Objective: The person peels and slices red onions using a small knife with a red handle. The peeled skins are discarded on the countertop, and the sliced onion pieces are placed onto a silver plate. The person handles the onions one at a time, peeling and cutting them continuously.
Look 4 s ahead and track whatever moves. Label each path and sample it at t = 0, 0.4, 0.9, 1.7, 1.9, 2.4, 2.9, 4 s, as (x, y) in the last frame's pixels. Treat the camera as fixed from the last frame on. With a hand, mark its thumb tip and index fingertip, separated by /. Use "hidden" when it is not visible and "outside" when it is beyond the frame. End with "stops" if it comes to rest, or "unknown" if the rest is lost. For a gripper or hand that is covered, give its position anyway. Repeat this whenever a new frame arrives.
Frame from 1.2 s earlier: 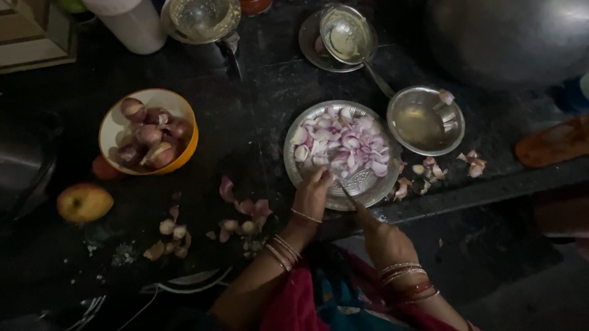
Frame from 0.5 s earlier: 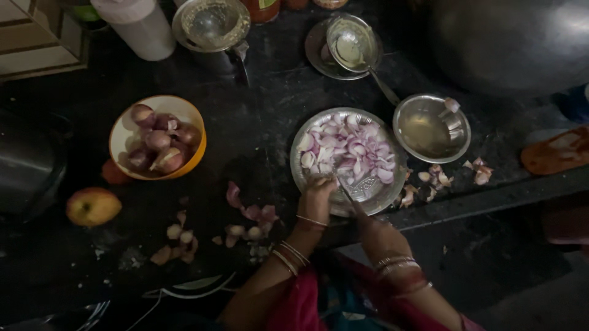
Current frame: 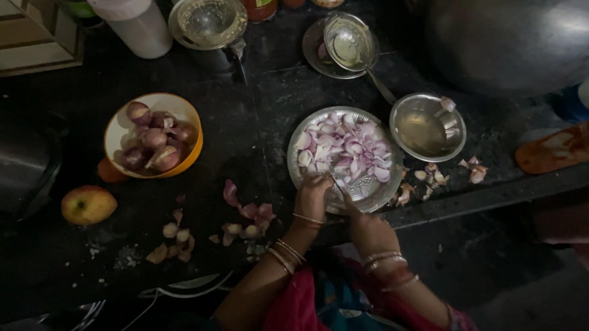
small knife with red handle: (345, 196) (351, 203) (344, 199) (342, 195) (340, 192) (343, 199) (351, 206) (404, 137)
left hand: (327, 187)/(333, 180) (325, 188)/(331, 183) (326, 187)/(331, 183) (326, 185)/(329, 181) (327, 186)/(328, 184) (324, 184)/(328, 180) (331, 172)/(330, 173) (126, 294)/(107, 287)
right hand: (359, 222)/(347, 190) (372, 234)/(361, 203) (356, 218)/(344, 188) (356, 223)/(345, 191) (351, 211)/(343, 184) (360, 226)/(348, 192) (364, 226)/(359, 209) (401, 165)/(409, 140)

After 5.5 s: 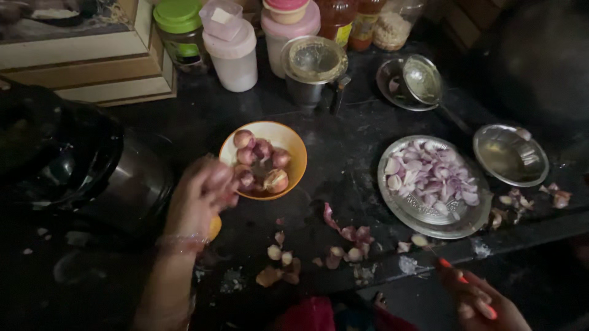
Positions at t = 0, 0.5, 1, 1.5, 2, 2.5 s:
small knife with red handle: (440, 263) (330, 266) (387, 215) (390, 204) (364, 201) (365, 214)
whole red onion: (217, 177) (237, 258) (316, 233) (321, 232) (327, 226) (339, 202)
pile of purple onion skins: (349, 237) (307, 242) (336, 256) stops
left hand: (207, 171)/(214, 162) (229, 249)/(240, 241) (307, 223)/(312, 228) (300, 219)/(321, 214) (316, 226)/(324, 213) (347, 216)/(342, 191)
right hand: (471, 274)/(448, 262) (349, 280)/(340, 261) (361, 245)/(361, 234) (348, 232)/(359, 228) (334, 242)/(349, 232) (366, 235)/(373, 220)

